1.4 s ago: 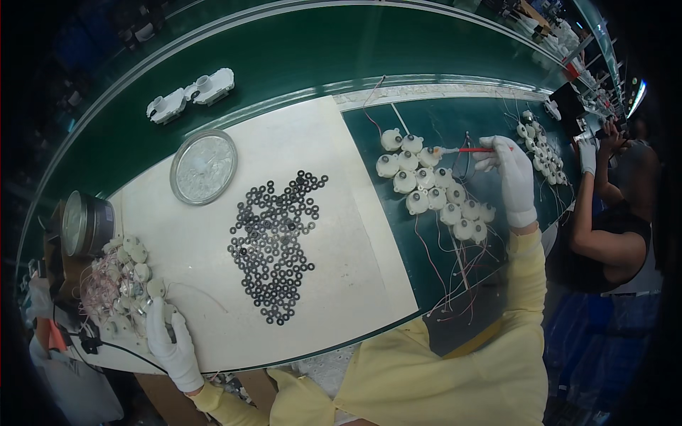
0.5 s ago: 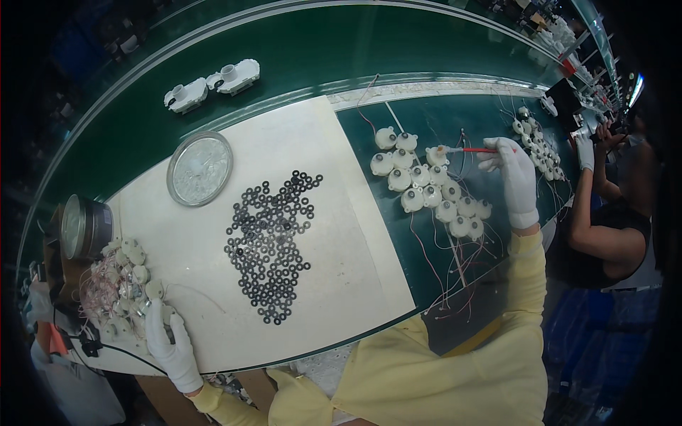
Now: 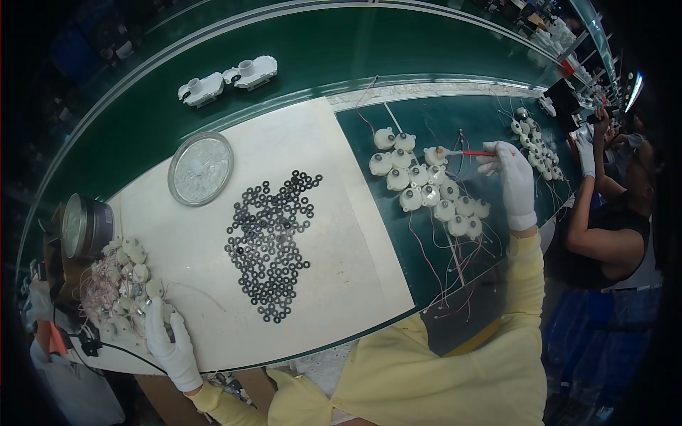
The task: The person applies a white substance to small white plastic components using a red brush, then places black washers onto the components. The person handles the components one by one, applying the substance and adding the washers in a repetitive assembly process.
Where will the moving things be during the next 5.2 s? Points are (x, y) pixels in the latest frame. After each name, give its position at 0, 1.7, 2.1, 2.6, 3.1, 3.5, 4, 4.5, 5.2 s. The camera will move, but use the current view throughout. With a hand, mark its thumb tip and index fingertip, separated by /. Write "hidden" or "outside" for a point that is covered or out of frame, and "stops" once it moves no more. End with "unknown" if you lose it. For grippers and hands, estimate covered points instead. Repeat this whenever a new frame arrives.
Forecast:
red brush: (471, 153) (471, 167) (472, 169) (468, 167) (477, 170) (477, 171) (474, 170) (481, 188) (477, 196)
right hand: (502, 146)/(485, 144) (501, 158)/(484, 156) (502, 159)/(486, 159) (499, 157)/(482, 157) (507, 162)/(491, 161) (511, 165)/(494, 163) (505, 161)/(490, 160) (515, 185)/(499, 180) (509, 208)/(495, 197)

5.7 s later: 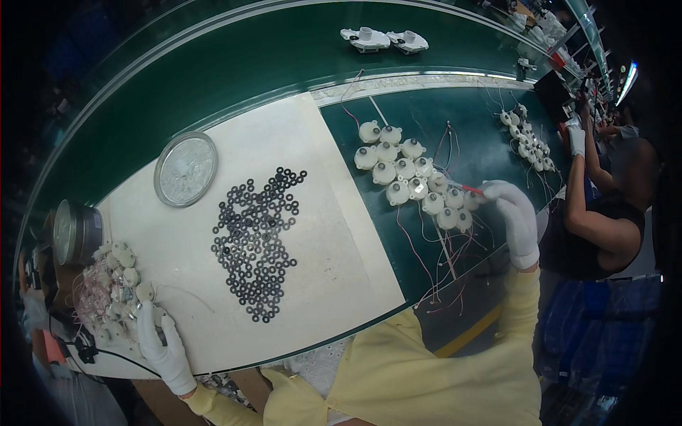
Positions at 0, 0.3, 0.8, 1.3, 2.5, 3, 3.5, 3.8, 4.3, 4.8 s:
red brush: (467, 189) (467, 187) (468, 188) (466, 186) (463, 201) (467, 204) (465, 202) (476, 209) (479, 219) (479, 220)
right hand: (501, 205)/(487, 194) (503, 200)/(490, 193) (505, 201)/(492, 196) (501, 198)/(489, 192) (497, 216)/(484, 208) (501, 220)/(489, 213) (500, 215)/(486, 208) (509, 222)/(496, 215) (509, 232)/(497, 226) (510, 232)/(498, 225)

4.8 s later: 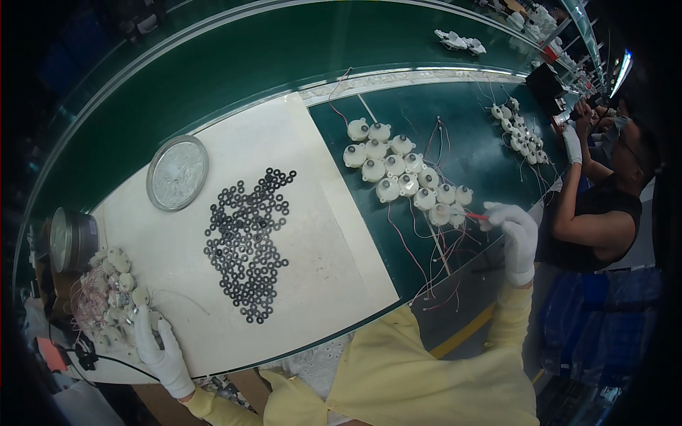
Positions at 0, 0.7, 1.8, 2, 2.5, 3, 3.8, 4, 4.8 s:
red brush: (472, 215) (472, 214) (473, 197) (473, 197) (476, 196) (487, 207) (488, 202) (491, 203) (488, 213)
right hand: (504, 225)/(492, 219) (502, 227)/(489, 219) (504, 213)/(490, 202) (503, 212)/(489, 204) (507, 213)/(494, 204) (516, 222)/(505, 213) (517, 217)/(503, 209) (520, 218)/(507, 210) (519, 228)/(506, 220)

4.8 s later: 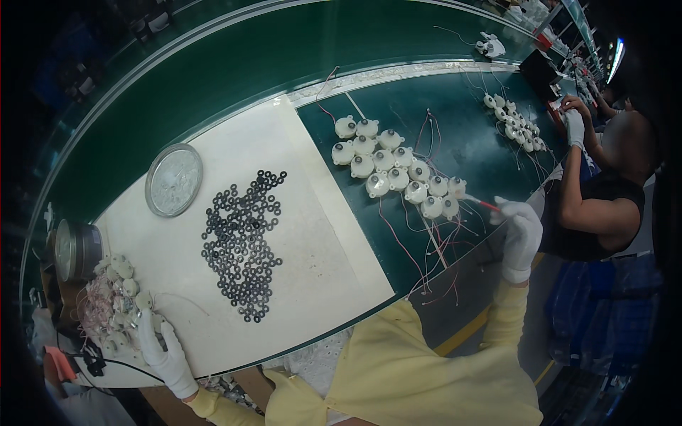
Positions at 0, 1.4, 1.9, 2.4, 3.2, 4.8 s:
red brush: (484, 203) (484, 211) (190, 216) (174, 214) stops
batch of white wired motors with black washers: (396, 168) (396, 168) (396, 168) (396, 168) (396, 168) (496, 119)
left hand: (162, 328)/(146, 311) (162, 327)/(145, 310) (170, 325)/(151, 309) (169, 326)/(151, 309) (142, 361)/(119, 350) (457, 130)/(437, 98)
right hand: (517, 218)/(503, 210) (517, 227)/(505, 219) (242, 237)/(226, 229) (250, 400)/(235, 388) (331, 375)/(304, 364) (481, 179)/(478, 159)

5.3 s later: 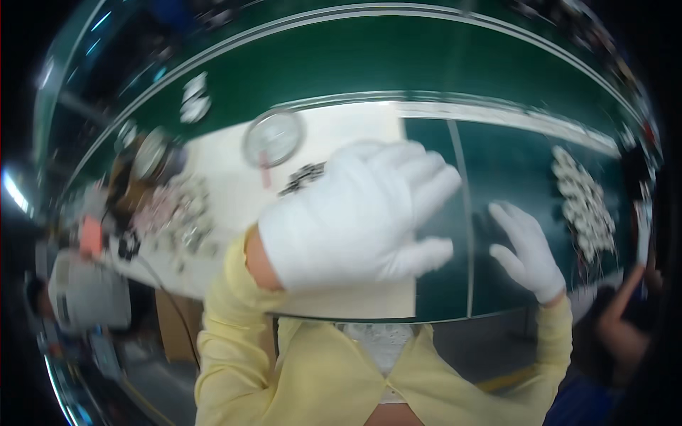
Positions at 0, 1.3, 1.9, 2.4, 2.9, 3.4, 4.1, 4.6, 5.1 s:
red brush: (264, 167) hidden (273, 147) (256, 125) stops
white round motor with red wires: hidden hidden (225, 226) (225, 226) (227, 228) (233, 252) (214, 233) (422, 250) (370, 237)
left hand: (433, 243)/(440, 177) (205, 247)/(179, 226) (225, 256)/(213, 236) (224, 261)/(213, 243) (234, 262)/(222, 244) (233, 257)/(221, 232) (228, 253)/(214, 231) stops
right hand: (497, 255)/(502, 212) (222, 209)/(205, 189) (270, 151)/(267, 145) (240, 120)/(250, 106) (248, 217)/(242, 212) (249, 246)/(233, 245) (238, 262)/(218, 221) (429, 257)/(434, 233) (376, 246)/(381, 224)

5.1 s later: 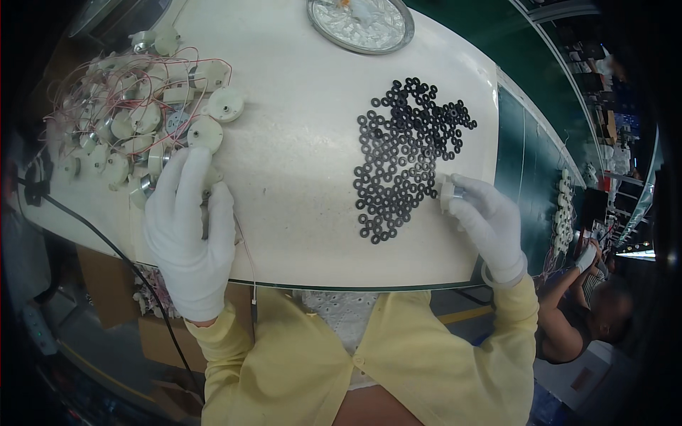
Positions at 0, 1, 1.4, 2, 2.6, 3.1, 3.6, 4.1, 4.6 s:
white round motor with red wires: (450, 194) (453, 207) (455, 211) (484, 214) (503, 183) (510, 151) (529, 160) stops
white round motor with red wires: (225, 104) (225, 104) (225, 104) (225, 104) (225, 104) (225, 104) (229, 102) (648, 179) (479, 204)
right hand: (453, 206)/(453, 179) (448, 218)/(457, 204) (451, 224)/(458, 211) (503, 193)/(502, 179) (506, 190)/(516, 168) (498, 152)/(509, 114) (239, 122)/(225, 109) (568, 226)/(571, 113) (466, 229)/(477, 185)

